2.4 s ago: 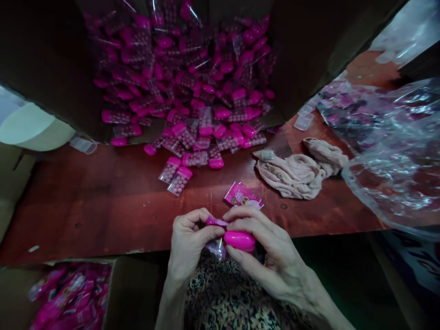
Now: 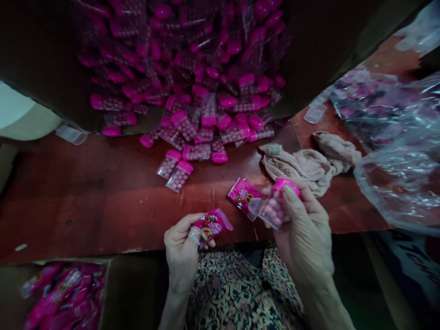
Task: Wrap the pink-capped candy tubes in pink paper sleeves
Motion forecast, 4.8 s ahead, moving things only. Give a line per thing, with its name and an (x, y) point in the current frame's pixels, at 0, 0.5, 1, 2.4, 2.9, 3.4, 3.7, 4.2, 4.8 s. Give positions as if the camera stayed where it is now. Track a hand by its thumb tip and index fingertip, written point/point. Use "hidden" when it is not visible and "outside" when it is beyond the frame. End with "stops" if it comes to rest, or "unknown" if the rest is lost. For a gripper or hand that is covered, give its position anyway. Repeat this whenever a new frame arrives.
pink-capped candy tube: (277, 204) (245, 203) (247, 204) (249, 206) (245, 212) (242, 214) (243, 214) (242, 213) (238, 208)
pink printed sleeve: (210, 226) (213, 228) (216, 227) (228, 232) (237, 246) (231, 241) (232, 238) (230, 233) (225, 223)
left hand: (201, 223)/(206, 217) (212, 227)/(212, 219) (215, 226)/(215, 220) (232, 231)/(234, 219) (234, 235)/(237, 224) (226, 229)/(231, 220) (226, 225)/(227, 219) (220, 219)/(229, 219) (232, 223)/(226, 212)
right hand: (278, 187)/(277, 186) (241, 191)/(253, 186) (243, 192)/(253, 188) (253, 191)/(260, 189) (239, 202)/(246, 196) (242, 201)/(248, 194) (239, 203)/(245, 196) (238, 203)/(246, 196) (229, 208)/(234, 199)

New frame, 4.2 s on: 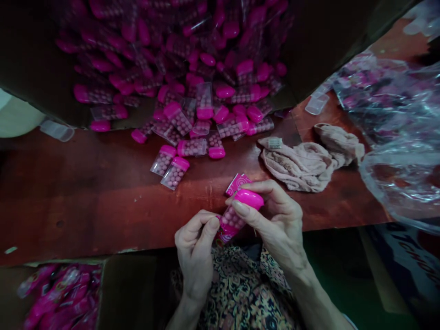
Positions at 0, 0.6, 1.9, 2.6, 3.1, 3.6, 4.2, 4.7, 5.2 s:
pink-capped candy tube: (239, 212) (236, 206) (230, 213) (232, 215) (227, 215) (219, 223) (223, 230) (222, 233) (217, 235)
pink printed sleeve: (227, 233) (222, 222) (224, 221) (228, 222) (224, 217) (218, 230) (223, 234) (222, 237) (216, 238)
left hand: (217, 218)/(226, 217) (230, 221)/(224, 211) (229, 217)/(237, 205) (226, 213)/(237, 201) (218, 218)/(228, 201) (207, 211)/(213, 201) (211, 206)/(218, 205) (220, 210)/(226, 207) (217, 211)/(223, 214)
right hand: (236, 202)/(244, 194) (226, 206)/(232, 196) (227, 226)/(225, 195) (224, 225)/(227, 203) (227, 219)/(222, 207) (217, 226)/(217, 208) (231, 212)/(229, 219) (238, 210)/(237, 223) (234, 212)/(235, 227)

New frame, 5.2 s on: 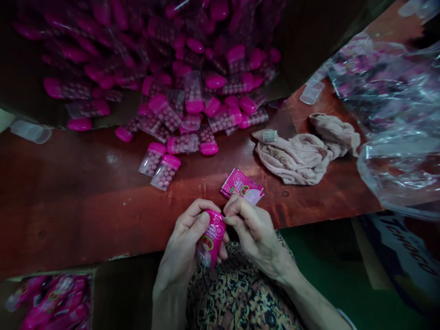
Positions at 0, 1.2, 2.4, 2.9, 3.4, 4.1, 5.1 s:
pink-capped candy tube: (211, 237) (247, 277) (232, 269) hidden hidden hidden hidden
pink printed sleeve: (210, 240) (248, 281) (232, 269) hidden hidden hidden hidden
pink printed sleeve: hidden hidden hidden hidden hidden (250, 192) (265, 199)
left hand: (211, 212)/(218, 214) (215, 271)/(227, 274) (186, 285)/(195, 280) unknown
right hand: (229, 211)/(230, 227) (249, 270)/(225, 248) (236, 275)/(224, 246) (239, 247)/(231, 229) (299, 170)/(299, 154) (263, 178)/(261, 174) (281, 192)/(264, 193)

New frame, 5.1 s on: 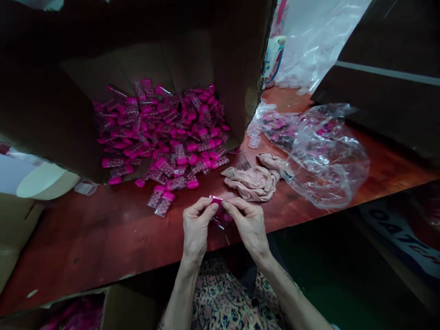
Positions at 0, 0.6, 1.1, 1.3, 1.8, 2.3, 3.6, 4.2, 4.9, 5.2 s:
pink-capped candy tube: (176, 183) (176, 183) (176, 183) (176, 183) (173, 183) (186, 189) (193, 223) (191, 225) (193, 225) (194, 222)
pink printed sleeve: (218, 207) (198, 223) (181, 224) (176, 225) (157, 225) (152, 220) (165, 222) (167, 217) (169, 214) (171, 210)
left hand: (217, 204)/(218, 201) (194, 220)/(193, 218) (183, 221)/(182, 216) (178, 220)/(177, 218) (157, 218)/(155, 216) (147, 219)/(143, 215) (159, 217)/(159, 211) (160, 211)/(165, 212) (174, 212)/(172, 211) (175, 212)/(178, 210)
right hand: (224, 201)/(218, 205) (198, 226)/(195, 226) (191, 216)/(187, 225) (187, 216)/(183, 225) (169, 182)/(166, 184) (174, 195)/(180, 190) (177, 226)/(185, 215) (177, 229)/(183, 220) (182, 226)/(184, 216) (180, 232)/(186, 210)

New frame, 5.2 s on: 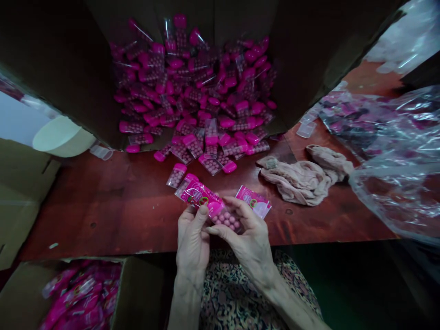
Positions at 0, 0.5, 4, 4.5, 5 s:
pink printed sleeve: hidden hidden (259, 208) (267, 195) (245, 216)
right hand: (210, 224)/(220, 200) (222, 223)/(221, 215) (274, 199)/(267, 198) (283, 190)/(276, 193) (246, 215)/(249, 211)

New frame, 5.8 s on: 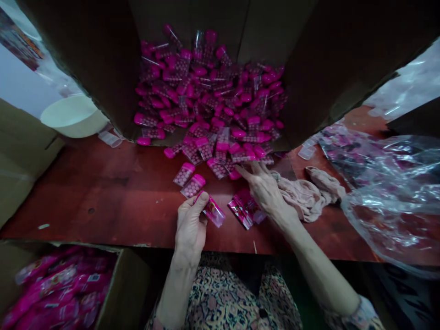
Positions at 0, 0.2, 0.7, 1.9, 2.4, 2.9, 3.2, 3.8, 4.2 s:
pink-capped candy tube: (232, 171) (226, 172) (219, 170) (231, 206) (233, 211) (237, 214) (235, 217) (239, 219) (245, 220)
pink printed sleeve: (211, 209) (209, 207) (204, 204) (201, 202) (209, 198) (215, 200) (217, 201) (223, 198) (232, 199)
left hand: (210, 192)/(206, 200) (206, 190)/(202, 198) (197, 186)/(195, 190) (192, 186)/(190, 184) (201, 182)/(197, 184) (209, 185)/(204, 189) (218, 188)/(215, 192) (237, 199)/(228, 194) (249, 208)/(246, 210)
right hand: (247, 177)/(232, 168) (241, 175)/(226, 167) (228, 173)/(216, 165) (239, 189)/(230, 194) (225, 205)/(228, 196) (230, 210)/(232, 195) (228, 213)/(234, 194) (232, 217)/(246, 192) (238, 217)/(257, 190)

